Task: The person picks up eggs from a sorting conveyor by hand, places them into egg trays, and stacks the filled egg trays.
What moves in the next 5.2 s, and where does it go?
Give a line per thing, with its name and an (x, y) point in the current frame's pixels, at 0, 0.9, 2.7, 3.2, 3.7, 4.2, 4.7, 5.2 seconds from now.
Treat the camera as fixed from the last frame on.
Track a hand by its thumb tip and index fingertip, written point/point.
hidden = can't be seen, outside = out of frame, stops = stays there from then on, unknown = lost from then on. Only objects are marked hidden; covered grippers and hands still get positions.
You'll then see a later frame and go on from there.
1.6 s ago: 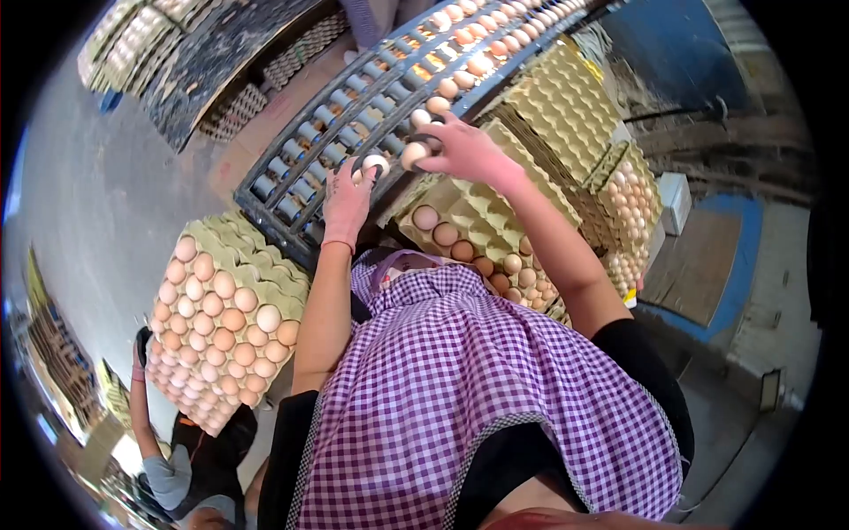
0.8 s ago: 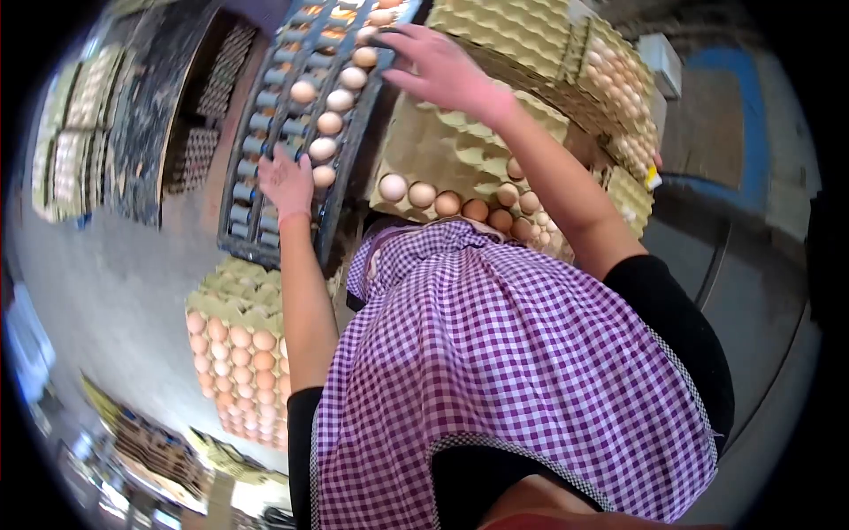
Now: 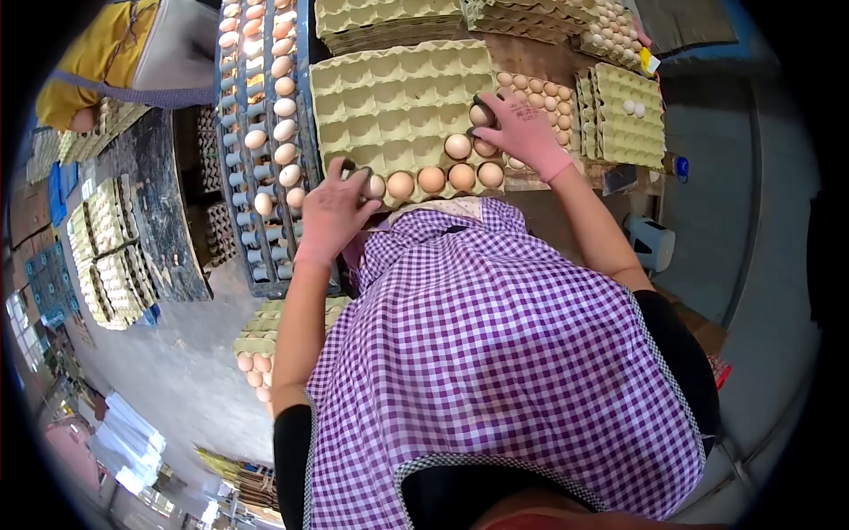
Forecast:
brown egg: (460, 176) (460, 176) (456, 179) (409, 156) (291, 205) (259, 274) (406, 87) (410, 94)
brown egg: (431, 180) (431, 180) hidden (403, 193) (320, 237) (290, 287) (412, 116) (414, 123)
brown egg: (491, 175) (491, 175) (491, 175) (501, 147) (338, 188) (247, 188) hidden hidden
brown egg: hidden hidden (528, 160) (530, 168) (356, 185) (271, 210) (301, 190) hidden
pale egg: (373, 187) (309, 198) (268, 229) (268, 229) (268, 229) (268, 229) (268, 229) hidden
brown egg: (401, 185) (355, 171) hidden hidden hidden hidden hidden hidden
pale egg: (458, 146) (385, 142) hidden hidden hidden hidden hidden hidden
left hand: (366, 199)/(360, 172) (336, 204)/(316, 186) (449, 193)/(450, 167) (396, 167)/(413, 137) (272, 238)/(287, 205) (254, 288)/(249, 269) (415, 116)/(376, 90) (339, 157)/(330, 145)
right hand: (485, 117)/(487, 99) (395, 158)/(374, 122) (519, 150)/(511, 141) (515, 136)/(492, 131) (341, 201)/(316, 180) (279, 210)/(256, 205) (498, 110)/(500, 84) (447, 179)/(449, 135)

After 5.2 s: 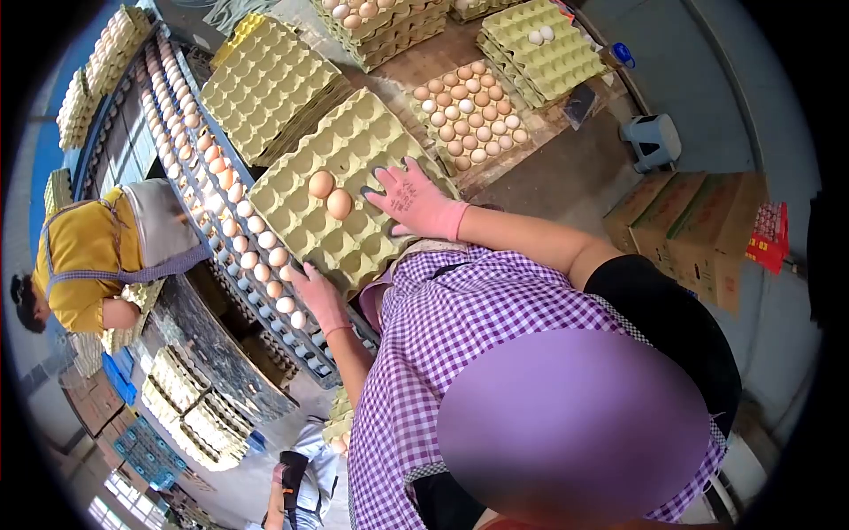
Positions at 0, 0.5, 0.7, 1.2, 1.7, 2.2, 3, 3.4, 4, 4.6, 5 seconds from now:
green pulp egg tray: (342, 188) (411, 127) (486, 116) (475, 128) (476, 111) stops
brown egg: (321, 184) (400, 93) (476, 86) (464, 114) (461, 107) (457, 101) stops
brown egg: (340, 203) (413, 120) (486, 107) (472, 130) hidden hidden hidden (464, 113) stops
pale egg: hidden hidden (343, 132) (343, 132) (343, 132) (328, 124) hidden hidden hidden hidden hidden
pale egg: hidden hidden hidden hidden hidden (253, 222) (266, 272) (273, 294) (331, 351) hidden hidden
brown egg: hidden hidden hidden hidden hidden hidden hidden (259, 236) (297, 333) (390, 102) (513, 44)
left hand: (306, 261)/(297, 254) (311, 230)/(300, 217) (336, 238)/(303, 237) (336, 253)/(300, 249) (286, 177)/(264, 168) (268, 220)/(253, 204) (282, 233)/(277, 233) (281, 311)/(278, 295) (326, 362)/(321, 366) (268, 270)/(251, 280) (345, 172)/(309, 177)
right hand: (394, 228)/(373, 194) (462, 162)/(451, 121) (520, 145)/(512, 112) (506, 154)/(494, 128) (318, 128)/(318, 105) (325, 143)/(317, 116) (307, 166)/(292, 160) (268, 238)/(248, 224) (303, 336)/(290, 327) (391, 78)/(375, 88) (522, 39)/(512, 45)

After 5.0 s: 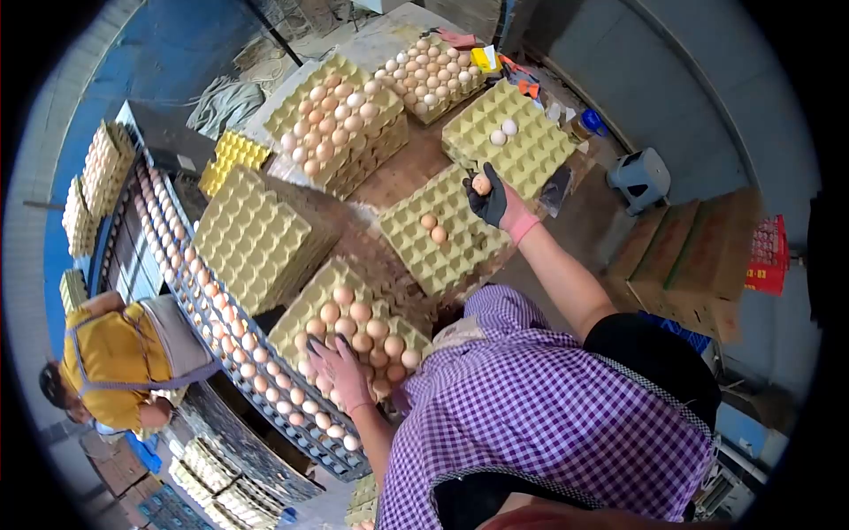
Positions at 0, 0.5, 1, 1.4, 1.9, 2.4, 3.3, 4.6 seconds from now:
brown egg: (482, 184) (455, 56) hidden hidden hidden hidden hidden hidden
brown egg: hidden hidden hidden (312, 331) (298, 354) (285, 378) (306, 449) hidden
brown egg: hidden hidden hidden (328, 347) (313, 373) (298, 399) (331, 459) hidden
brown egg: hidden hidden hidden (327, 317) (327, 317) (328, 317) (294, 442) hidden
brown egg: hidden hidden hidden (342, 301) (349, 311) (357, 322) (307, 433) hidden
left hand: (344, 342)/(314, 342) (354, 332)/(317, 343) (356, 340)/(323, 348) (357, 370)/(324, 378) (329, 348)/(311, 333) (280, 381)/(278, 359) (306, 457)/(308, 450) (316, 387)/(299, 375)
right hand: (491, 175)/(481, 186) (451, 49)/(451, 54) (458, 62)/(448, 58) (375, 260)/(357, 236) (334, 337)/(317, 322) (328, 325)/(317, 308) (298, 441)/(283, 432) (363, 349)/(343, 340)

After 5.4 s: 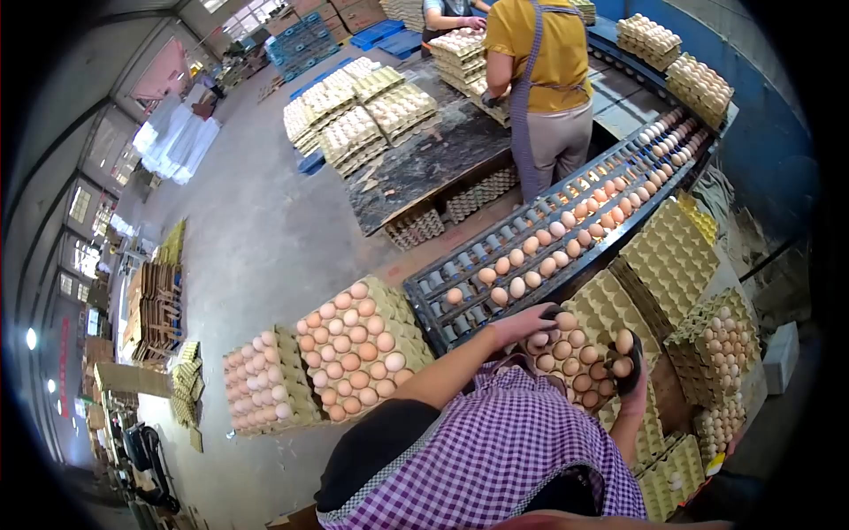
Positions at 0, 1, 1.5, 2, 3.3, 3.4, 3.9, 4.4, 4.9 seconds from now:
brown egg: (565, 321) (489, 309) hidden hidden hidden hidden hidden hidden hidden
brown egg: (624, 341) (523, 313) (520, 297) (517, 283) hidden hidden hidden hidden hidden
brown egg: hidden hidden hidden hidden (550, 360) (550, 360) (550, 358) (562, 360) (601, 387)
brown egg: hidden hidden hidden hidden (543, 345) (543, 346) (540, 350) (538, 355) (571, 388)
pale egg: hidden hidden hidden hidden (559, 376) (559, 376) (586, 396) (613, 415) (602, 408)
left hand: (558, 328)/(565, 318) (493, 312)/(484, 302) (453, 305)/(448, 293) (425, 290)/(419, 277) (564, 335)/(572, 325) (557, 348)/(566, 337) (539, 359)/(555, 347) (561, 357)/(571, 354) (603, 383)/(601, 389)
right hand: (630, 345)/(627, 333) (530, 324)/(535, 303) (489, 286)/(478, 273) (511, 287)/(515, 272) (604, 355)/(613, 347) (592, 354)/(603, 344) (553, 379)/(563, 374) (611, 416)/(620, 407) (595, 416)/(616, 411)

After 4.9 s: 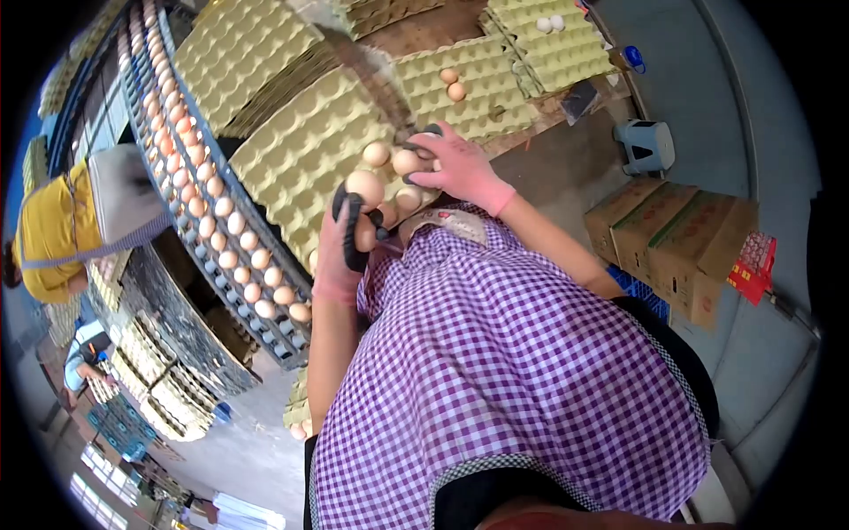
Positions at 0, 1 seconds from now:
brown egg: (363, 233) (441, 95)
pale egg: (407, 162) (467, 69)
brown egg: (456, 135) (474, 85)
left hand: (354, 192)/(370, 180) (428, 68)/(414, 62)
right hand: (419, 174)/(416, 138) (481, 60)/(483, 47)

